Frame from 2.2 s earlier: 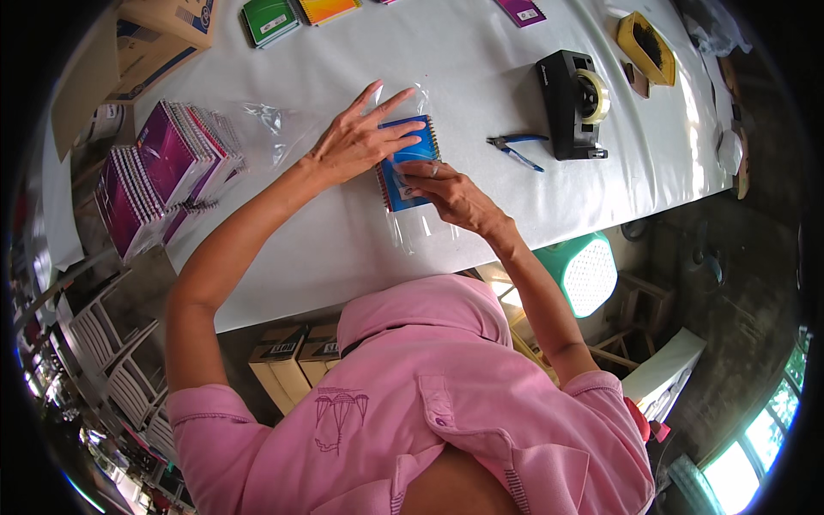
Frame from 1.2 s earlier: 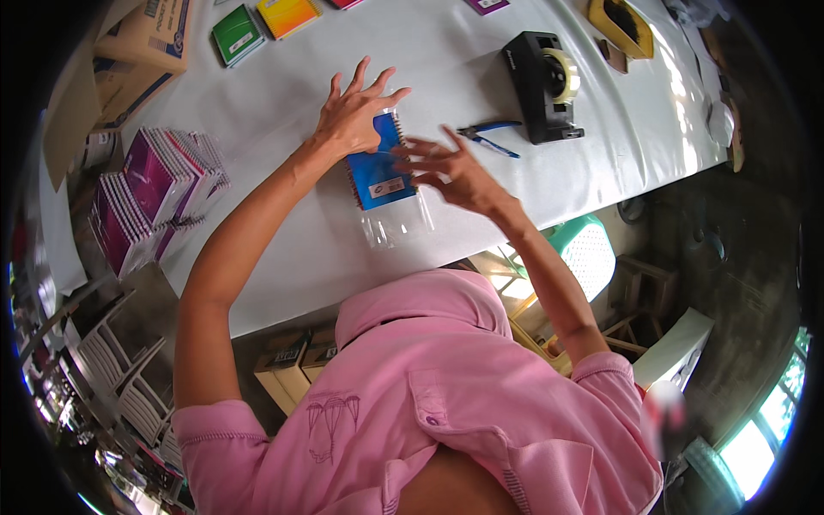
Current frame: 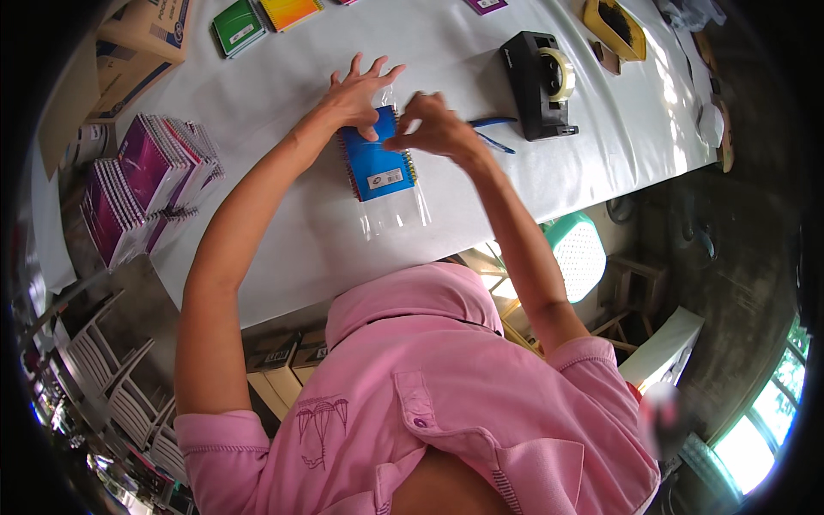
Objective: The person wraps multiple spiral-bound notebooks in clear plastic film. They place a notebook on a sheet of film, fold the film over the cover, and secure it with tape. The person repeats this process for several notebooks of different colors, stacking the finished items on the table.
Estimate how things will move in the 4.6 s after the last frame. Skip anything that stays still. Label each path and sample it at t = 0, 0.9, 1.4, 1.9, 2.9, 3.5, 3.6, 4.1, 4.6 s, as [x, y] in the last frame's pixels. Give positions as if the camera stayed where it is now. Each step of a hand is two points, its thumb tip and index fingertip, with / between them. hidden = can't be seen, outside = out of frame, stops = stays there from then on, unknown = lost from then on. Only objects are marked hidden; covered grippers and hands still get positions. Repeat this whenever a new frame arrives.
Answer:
left hand: [361, 135]/[403, 67] [364, 165]/[337, 133] [350, 199]/[368, 152] [337, 152]/[325, 95] [367, 195]/[343, 125] [366, 173]/[350, 123] [367, 164]/[361, 125] [351, 191]/[349, 159] [357, 170]/[366, 149]
right hand: [385, 151]/[400, 139] [377, 159]/[398, 130] [431, 176]/[426, 100] [372, 128]/[346, 107] [352, 150]/[315, 139] [358, 114]/[348, 106] [378, 142]/[375, 126] [414, 192]/[412, 154] [383, 175]/[394, 152]

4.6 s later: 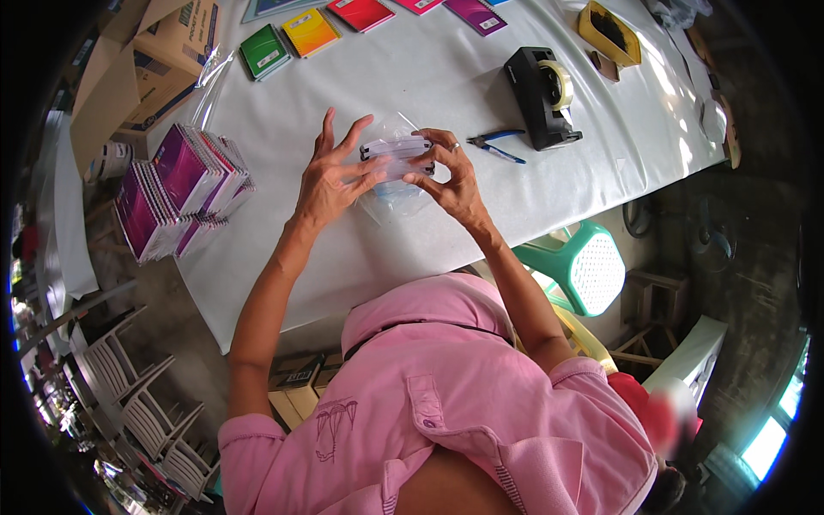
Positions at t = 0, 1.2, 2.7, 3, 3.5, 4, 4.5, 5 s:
stack of spiral notebooks with blue cover in clear film: [397, 165] [399, 173] [404, 168] [428, 168] [396, 170] [402, 176] stops
left hand: [380, 179]/[388, 159] [365, 196]/[399, 161] [405, 177]/[414, 135] [441, 184]/[460, 116] [383, 180]/[333, 113] [367, 152]/[362, 111] [380, 205]/[378, 175] [383, 204]/[389, 175]
right hand: [404, 182]/[414, 162] [479, 139]/[471, 126] [394, 194]/[411, 211] [393, 218]/[369, 212] [415, 200]/[414, 140] [452, 169]/[454, 152] [426, 207]/[428, 163] [416, 202]/[412, 176]

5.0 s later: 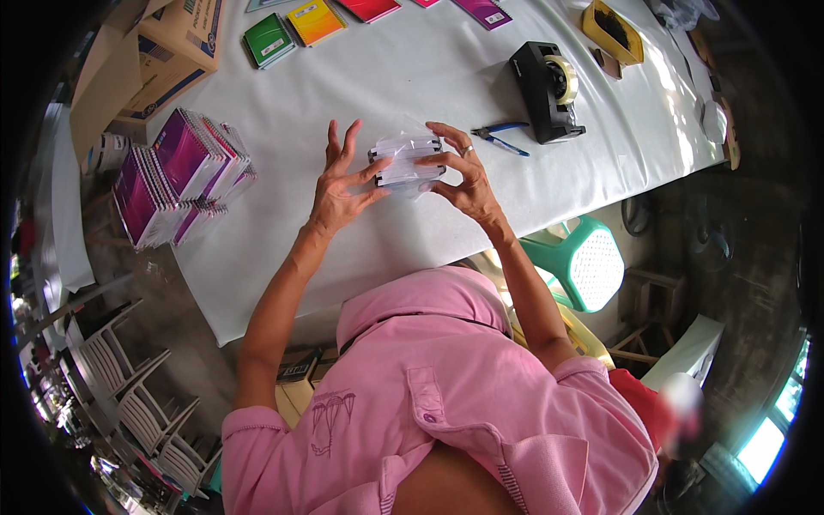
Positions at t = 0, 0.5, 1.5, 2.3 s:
left hand: [387, 193]/[394, 162] [386, 166]/[395, 143] [370, 183]/[406, 158] [372, 181]/[407, 156]
right hand: [421, 191]/[417, 164] [417, 160]/[422, 140] [568, 118]/[570, 122] [430, 175]/[422, 182]

